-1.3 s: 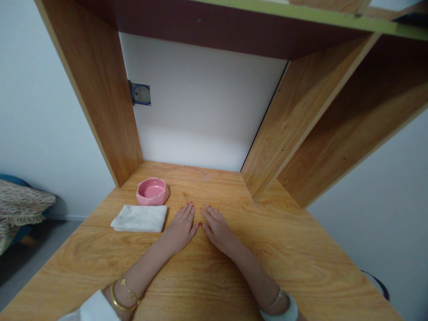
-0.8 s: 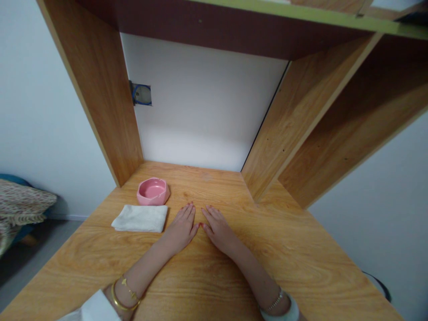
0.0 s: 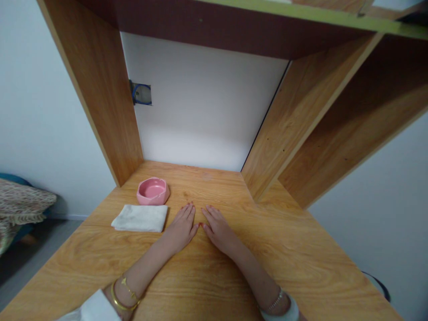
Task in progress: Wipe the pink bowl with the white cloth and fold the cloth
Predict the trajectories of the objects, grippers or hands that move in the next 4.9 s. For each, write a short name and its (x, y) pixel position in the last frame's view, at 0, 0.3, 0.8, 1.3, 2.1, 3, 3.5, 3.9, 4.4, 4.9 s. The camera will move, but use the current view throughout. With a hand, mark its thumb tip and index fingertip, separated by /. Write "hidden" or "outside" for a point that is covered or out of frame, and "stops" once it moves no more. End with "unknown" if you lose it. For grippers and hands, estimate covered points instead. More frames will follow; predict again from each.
pink faceted bowl: (153, 192) (153, 192) (153, 192) (153, 192) (153, 192) (153, 191) (153, 194) (166, 196) (183, 200) (180, 197)
white cloth: (141, 218) (141, 218) (141, 218) (141, 218) (141, 218) (141, 218) (172, 218) (213, 223) (210, 228) (222, 211)
right hand: (204, 224)/(202, 211) (204, 224)/(202, 211) (204, 224)/(202, 211) (204, 225)/(202, 212) (204, 224)/(202, 211) (171, 229)/(169, 217) (195, 215)/(194, 211) (227, 202)/(224, 197) (216, 212)/(204, 208) (235, 183)/(230, 188)

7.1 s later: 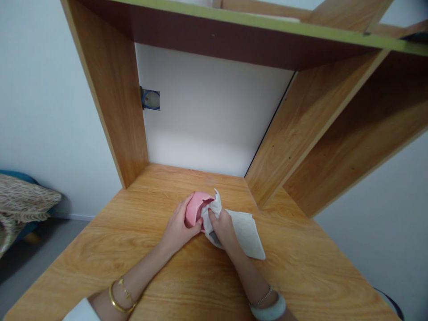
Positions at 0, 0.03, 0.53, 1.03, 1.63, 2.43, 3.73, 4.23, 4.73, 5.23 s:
white cloth: (235, 228) (236, 228) (239, 230) (237, 230) (238, 231) (237, 232) (236, 234) (236, 232) (219, 238) (236, 234)
right hand: (211, 210)/(208, 209) (211, 209)/(208, 208) (211, 210)/(213, 196) (214, 206)/(208, 211) (211, 208)/(210, 201) (211, 207)/(210, 203) (211, 210)/(213, 196) (213, 206)/(209, 205) (212, 208)/(221, 192) (212, 209)/(214, 197)

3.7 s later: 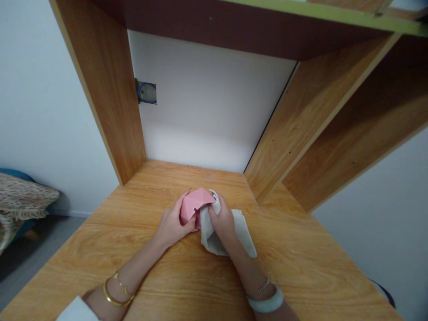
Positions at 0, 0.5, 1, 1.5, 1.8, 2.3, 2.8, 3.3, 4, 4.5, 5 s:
pink faceted bowl: (196, 204) (202, 199) (194, 204) (196, 201) (201, 197) (194, 205) (202, 198) (195, 206) (197, 198) (197, 206) (202, 198)
white cloth: (235, 229) (235, 228) (218, 234) (235, 229) (235, 228) (215, 237) stops
left hand: (194, 216)/(188, 191) (204, 221)/(191, 195) (194, 215)/(188, 195) (198, 215)/(186, 190) (201, 217)/(190, 195) (192, 215)/(188, 194) (203, 217)/(193, 195) (194, 216)/(191, 192) (197, 212)/(186, 191) (197, 218)/(193, 194) (202, 218)/(189, 192)
right hand: (210, 206)/(212, 192) (212, 202)/(208, 200) (211, 203)/(220, 188) (211, 205)/(213, 192) (213, 204)/(213, 196) (209, 207)/(210, 194) (214, 204)/(212, 196) (210, 205)/(212, 193) (211, 202)/(213, 194) (212, 205)/(213, 193) (214, 202)/(211, 199)

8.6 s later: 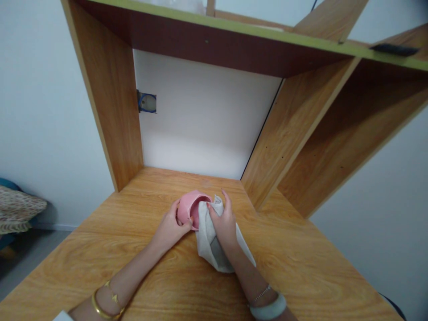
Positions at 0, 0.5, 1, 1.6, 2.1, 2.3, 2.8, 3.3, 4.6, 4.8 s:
pink faceted bowl: (193, 209) (196, 210) (196, 213) (194, 210) (184, 204) (184, 204) (189, 203) hidden (240, 209) (240, 209)
white cloth: (217, 243) (216, 247) (217, 248) (216, 247) (218, 245) (214, 256) (203, 270) (203, 270) (200, 267) (196, 264)
left hand: (192, 219)/(186, 201) (194, 224)/(186, 198) (194, 227)/(191, 198) (195, 217)/(186, 199) (175, 200)/(176, 206) (175, 200)/(177, 205) (182, 202)/(177, 199) (191, 210)/(193, 216) (181, 226)/(191, 213) (161, 221)/(166, 202)
right hand: (212, 205)/(223, 190) (207, 211)/(216, 195) (211, 209)/(218, 194) (211, 207)/(217, 195) (227, 212)/(223, 211) (220, 221)/(215, 224) (200, 202)/(197, 196) unknown

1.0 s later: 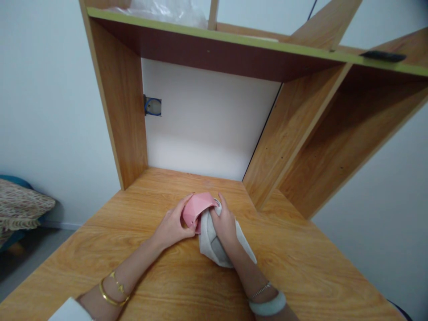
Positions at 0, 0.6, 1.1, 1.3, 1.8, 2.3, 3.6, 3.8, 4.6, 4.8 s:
pink faceted bowl: (197, 209) (195, 206) (187, 201) (187, 201) (191, 200) hidden (240, 206) stops
white cloth: (217, 242) (216, 240) (218, 240) (214, 251) (203, 263) (203, 263) (201, 260) (197, 257) (178, 253) (179, 251)
left hand: (195, 223)/(193, 195) (197, 213)/(189, 196) (178, 197)/(179, 203) (178, 197)/(179, 202) (184, 199)/(180, 197) (193, 207)/(194, 213) (183, 221)/(192, 209) (165, 215)/(170, 198) (115, 282)/(128, 261) (120, 271)/(130, 260)
right hand: (212, 206)/(219, 193) (212, 204)/(219, 193) (228, 211)/(224, 209) (221, 219)/(216, 222) (202, 200)/(199, 194) unknown

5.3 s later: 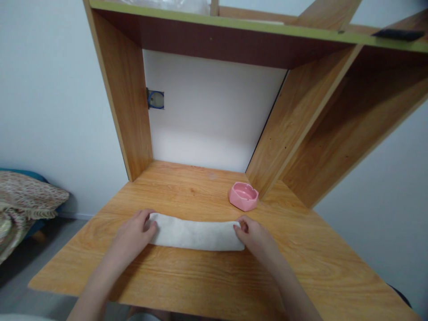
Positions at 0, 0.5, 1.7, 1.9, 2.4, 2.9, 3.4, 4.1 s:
white cloth: (195, 234) (198, 236) (197, 230) (196, 231) (248, 220) stops
left hand: (154, 222)/(154, 218) (195, 238)/(200, 230) (168, 242)/(179, 232) (167, 248)/(180, 242) (176, 233)/(183, 214) (191, 200)/(194, 189) (195, 207)/(194, 197) (195, 207)/(194, 197)
right hand: (237, 228)/(237, 229) (236, 229)/(241, 229) (205, 202)/(208, 207) (212, 226)/(224, 235) (260, 219)/(272, 227) (200, 210)/(200, 198) unknown

